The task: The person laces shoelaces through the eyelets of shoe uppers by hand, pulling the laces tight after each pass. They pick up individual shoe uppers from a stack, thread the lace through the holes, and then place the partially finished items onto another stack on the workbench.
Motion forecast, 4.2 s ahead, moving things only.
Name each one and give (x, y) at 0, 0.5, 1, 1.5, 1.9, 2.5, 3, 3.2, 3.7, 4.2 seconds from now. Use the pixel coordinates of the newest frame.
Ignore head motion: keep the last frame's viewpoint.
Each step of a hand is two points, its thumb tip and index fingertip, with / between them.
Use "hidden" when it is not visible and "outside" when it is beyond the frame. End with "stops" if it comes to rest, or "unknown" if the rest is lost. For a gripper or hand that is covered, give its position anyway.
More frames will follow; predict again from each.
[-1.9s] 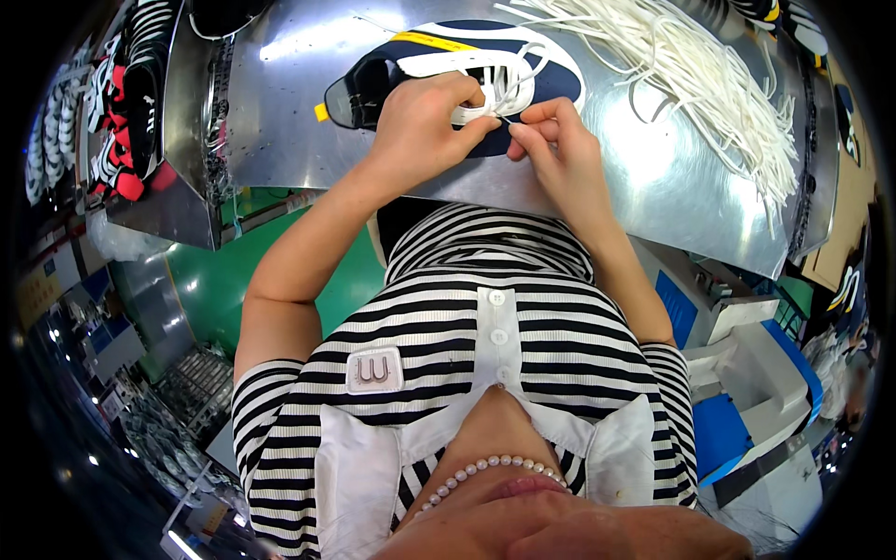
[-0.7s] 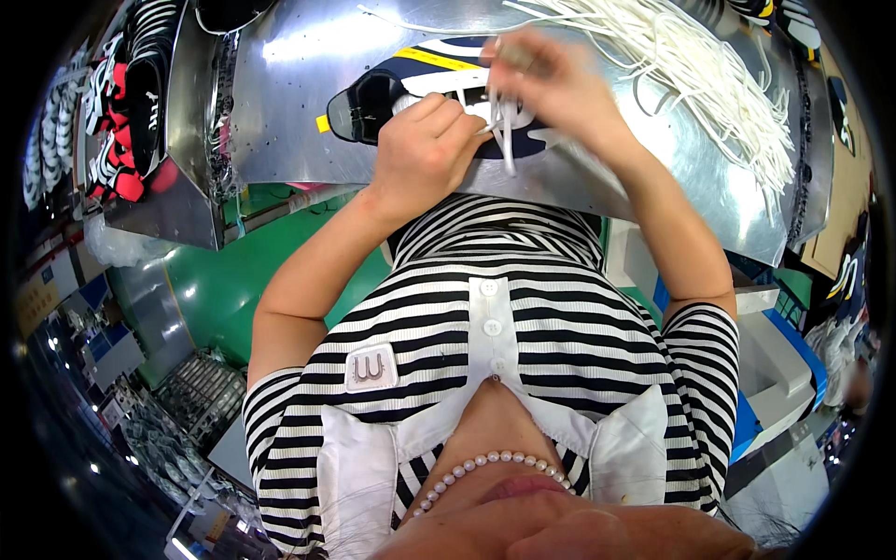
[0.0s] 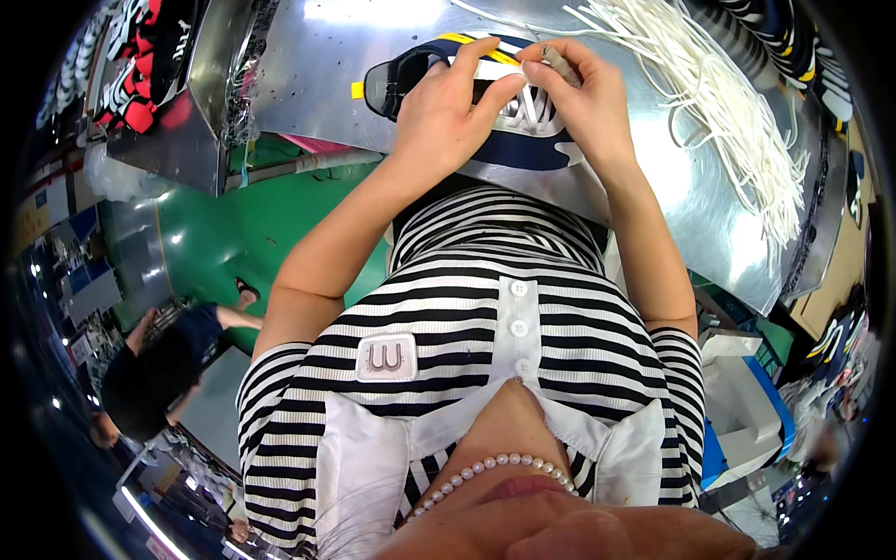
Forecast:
white shoelace: (528, 104) (525, 108) (511, 110) (535, 97) (527, 100) (532, 96) (518, 85) (514, 80) (525, 84) (530, 98)
small lacing hook tool: (557, 63) (556, 95) (564, 83) (572, 72) (553, 107) (570, 154) (559, 100) (551, 94) (533, 127) (581, 130)
left hand: (515, 90)/(489, 45) (514, 93)/(487, 50) (494, 94)/(498, 53) (506, 81)/(504, 36) (514, 98)/(519, 56) (498, 89)/(490, 57) (497, 116)/(491, 93) (507, 118)/(493, 95) (504, 120)/(496, 98) (502, 139)/(502, 116)
right hand: (527, 69)/(528, 66) (549, 98)/(550, 87) (515, 79)/(529, 61) (554, 75)/(564, 60) (545, 104)/(536, 80) (536, 149)/(534, 128) (522, 95)/(519, 96) (518, 89)/(517, 86) (533, 133)/(543, 135) (574, 119)/(571, 114)

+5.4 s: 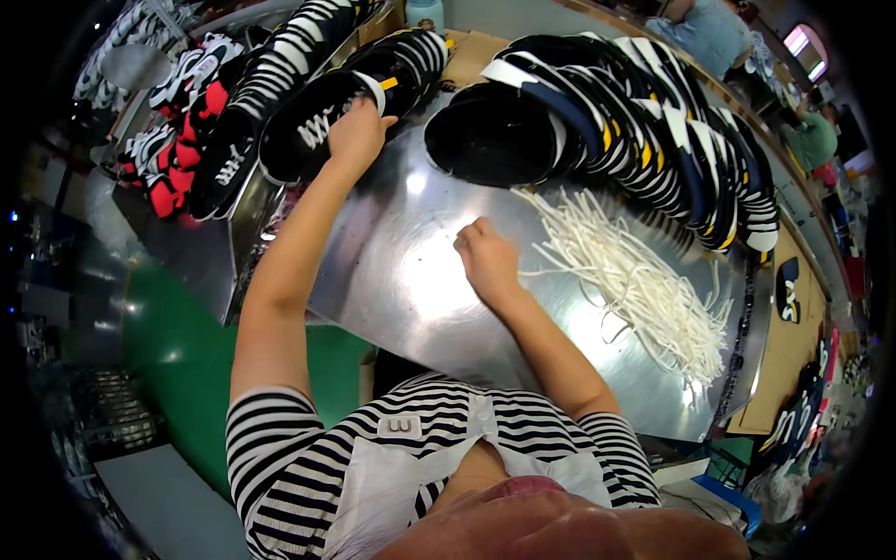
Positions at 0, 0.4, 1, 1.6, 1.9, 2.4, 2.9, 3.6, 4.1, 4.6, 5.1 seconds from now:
navy and white shoe upper: (319, 123) (387, 63) (416, 82) hidden hidden hidden hidden hidden hidden hidden hidden
white shoelace: (316, 127) (392, 60) (413, 76) hidden hidden hidden hidden hidden hidden hidden hidden
small lacing hook tool: hidden (505, 288) (523, 325) (488, 289) (484, 288) (496, 306) (498, 300) (496, 284) (499, 282) (490, 285) (504, 302)
navy and white shoe upper: (497, 133) (497, 133) (451, 166) (421, 272) (412, 296) (445, 275) (437, 277) (434, 274) (440, 272) (433, 281) (439, 315)
white shoelace: hidden (492, 279) (506, 333) (467, 322) (465, 332) (471, 278) (466, 305) (478, 305) (480, 302) (477, 310) (484, 315)
left hand: (396, 124)/(369, 105) (440, 87)/(438, 61) (391, 143)/(387, 132) (409, 268)/(394, 256) (432, 252)/(436, 281) (448, 261)/(474, 266) (460, 282)/(466, 289) (469, 284)/(471, 277) (472, 285)/(474, 274) (471, 289)/(472, 277) (487, 305)/(482, 291)
right hand: (458, 247)/(463, 240) (486, 291)/(485, 284) (512, 336)/(496, 316) (478, 298)/(467, 280) (462, 291)/(460, 277) (479, 301)/(478, 290) (488, 310)/(496, 291) (489, 292)/(495, 279) (490, 284)/(498, 273) (487, 284)/(495, 283) (501, 300)/(508, 285)

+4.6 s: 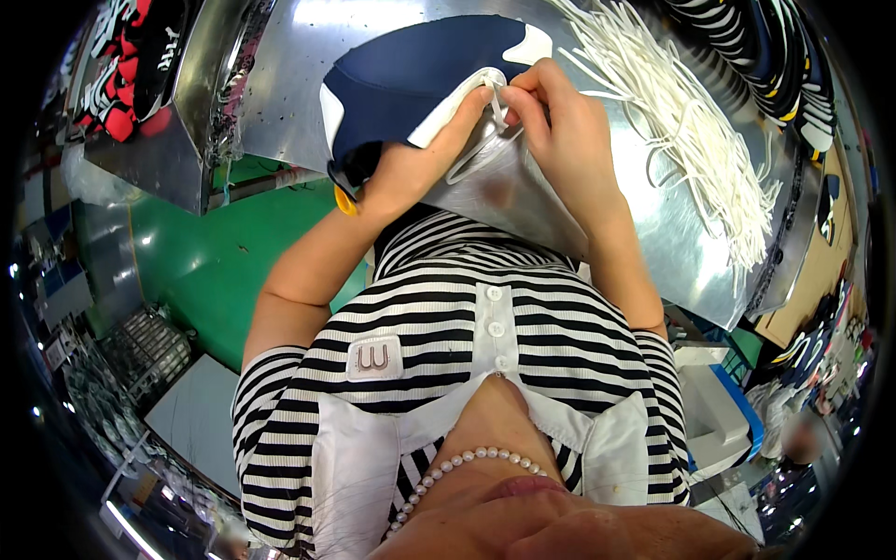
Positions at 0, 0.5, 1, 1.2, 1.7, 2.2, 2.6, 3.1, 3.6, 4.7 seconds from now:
small lacing hook tool: (510, 92) (530, 115) (551, 139) (568, 120) (607, 79) (506, 131) (593, 238) (540, 57) (522, 130) hidden
navy and white shoe upper: (427, 90) (438, 134) (453, 151) (456, 86) (445, 41) (428, 7) (455, 51) (454, 99) (452, 101) (475, 99)
white shoelace: (493, 126) (503, 134) (536, 123) (505, 134) (488, 100) (466, 56) (532, 158) (514, 111) (509, 110) (516, 180)
left hand: (483, 97)/(484, 83) (506, 119)/(499, 101) (515, 138)/(527, 114) (474, 84)/(497, 102) (454, 106)/(453, 82) (432, 49)/(428, 14) (440, 82)/(440, 52) (488, 114)/(477, 92) (500, 106)/(455, 109) (486, 145)/(499, 123)
right hand: (505, 90)/(517, 91) (525, 115)/(535, 94) (558, 135)/(564, 117) (567, 111)/(591, 82) (568, 65)/(602, 43) (479, 150)/(486, 144) (559, 236)/(561, 228) (507, 64)/(509, 55) (527, 131)/(528, 129) (570, 105)/(587, 82)

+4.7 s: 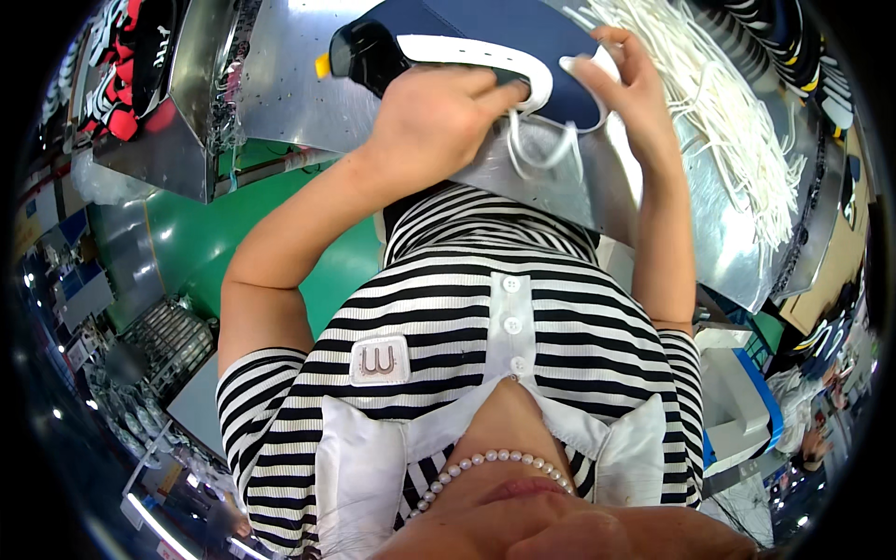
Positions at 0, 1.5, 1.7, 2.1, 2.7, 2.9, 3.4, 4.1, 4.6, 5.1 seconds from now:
small lacing hook tool: hidden hidden hidden (660, 73) (594, 65) (574, 68) (572, 82) hidden hidden hidden
navy and white shoe upper: (473, 63) (521, 69) (537, 81) (520, 65) (509, 80) (498, 71) (505, 71) (506, 72) (503, 84) (503, 74)
white shoelace: (524, 146) (401, 41) (377, 47) (596, 116) (562, 100) (550, 102) (549, 111) (549, 110) (526, 43) (539, 84)
left hand: (489, 110)/(502, 86) (238, 26)/(237, 23) (187, 60)/(186, 60) (552, 57)/(554, 50) (531, 42)/(520, 72) (541, 51)/(527, 79) (537, 67)/(530, 66) (527, 72)/(519, 85) (385, 35)/(416, 10) (509, 111)/(509, 100)
right hand: (577, 64)/(595, 41) (620, 108)/(616, 63) (631, 109)/(623, 69) (625, 61)/(642, 56) (562, 57)/(569, 43) (548, 67)/(565, 44) (571, 85)/(576, 74) (593, 59)/(593, 51) (551, 36)/(557, 23) (591, 50)/(590, 30)

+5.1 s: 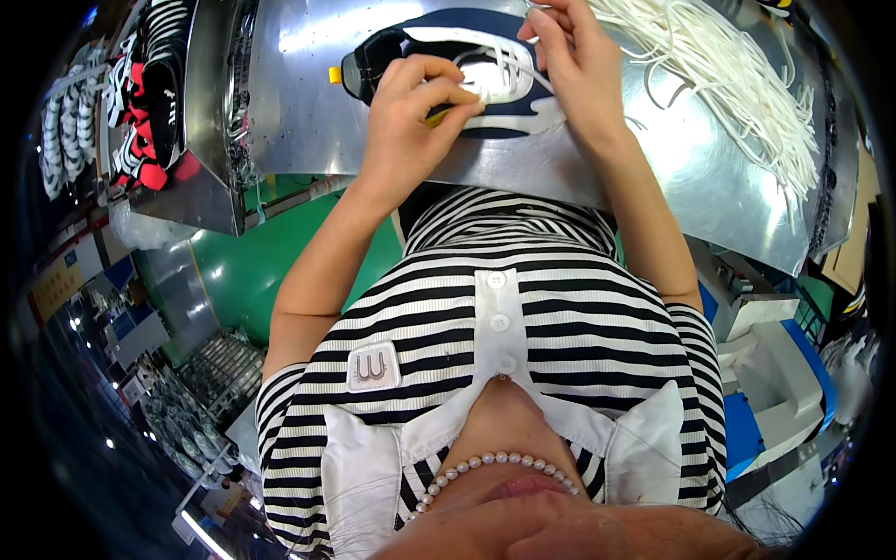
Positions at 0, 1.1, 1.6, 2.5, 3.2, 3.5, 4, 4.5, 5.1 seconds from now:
small lacing hook tool: hidden (499, 101) (499, 84) (499, 54) (515, 54) (522, 54) (533, 55) (526, 181) (519, 162)
navy and white shoe upper: (455, 73) (454, 63) (464, 70) (454, 98) (456, 85) (479, 90) (439, 78) (420, 26) (434, 39)
white shoelace: (493, 73) (493, 64) (484, 103) (489, 104) (477, 115) (472, 101) (464, 77) (469, 41) (486, 61)
left hand: (471, 105)/(467, 95) (477, 101)/(462, 86) (480, 126)/(476, 115) (480, 89)/(451, 57) (461, 97)/(464, 63) (475, 87)/(474, 53) (432, 73)/(427, 47) (444, 51)/(429, 42) (463, 65)/(460, 47)
right hand: (534, 24)/(529, 6) (498, 101)/(510, 88) (483, 91)/(476, 82) (469, 65)/(467, 55) (474, 82)/(483, 59) (526, 86)/(530, 69) (510, 70)/(527, 48) (520, 189)/(509, 166) (498, 161)/(496, 153)

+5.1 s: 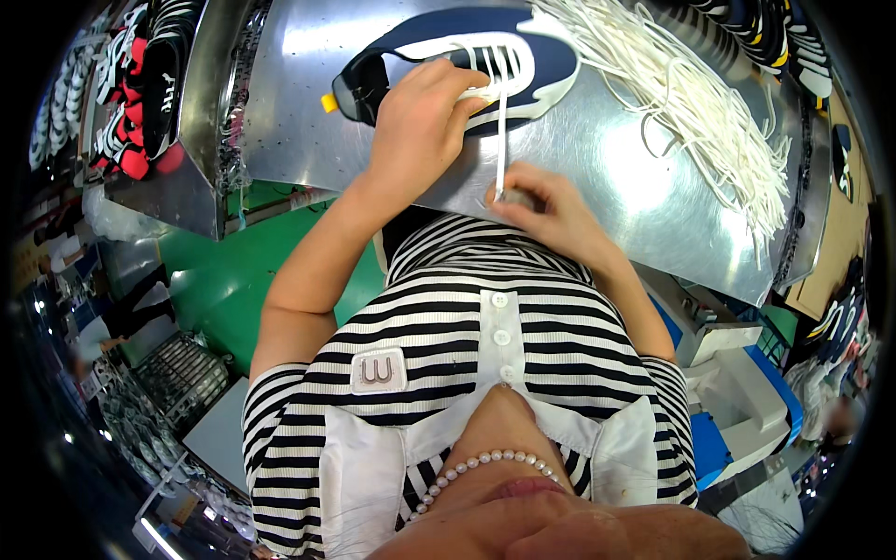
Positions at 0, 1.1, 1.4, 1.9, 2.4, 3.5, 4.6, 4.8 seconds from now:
small lacing hook tool: (519, 197) (531, 128) (525, 126) hidden hidden hidden (522, 101) hidden
navy and white shoe upper: (459, 70) (476, 87) (472, 83) (444, 81) (458, 90) (488, 100) (465, 103) (460, 102)
white shoelace: (501, 98) (518, 84) (513, 82) (499, 94) (487, 126) (546, 108) (500, 117) (490, 122)
left hand: (482, 100)/(483, 82) (504, 120)/(478, 101) (501, 124)/(481, 106) (478, 120)/(466, 111) (473, 133)/(467, 133) (492, 150)/(487, 134) (481, 104)/(468, 72) (471, 110)/(473, 80)
right hand: (501, 195)/(498, 187) (530, 130)/(537, 128) (526, 130)/(532, 129) (586, 120)/(591, 108) (495, 100)/(505, 82) outside (519, 101)/(527, 95) (498, 100)/(507, 84)

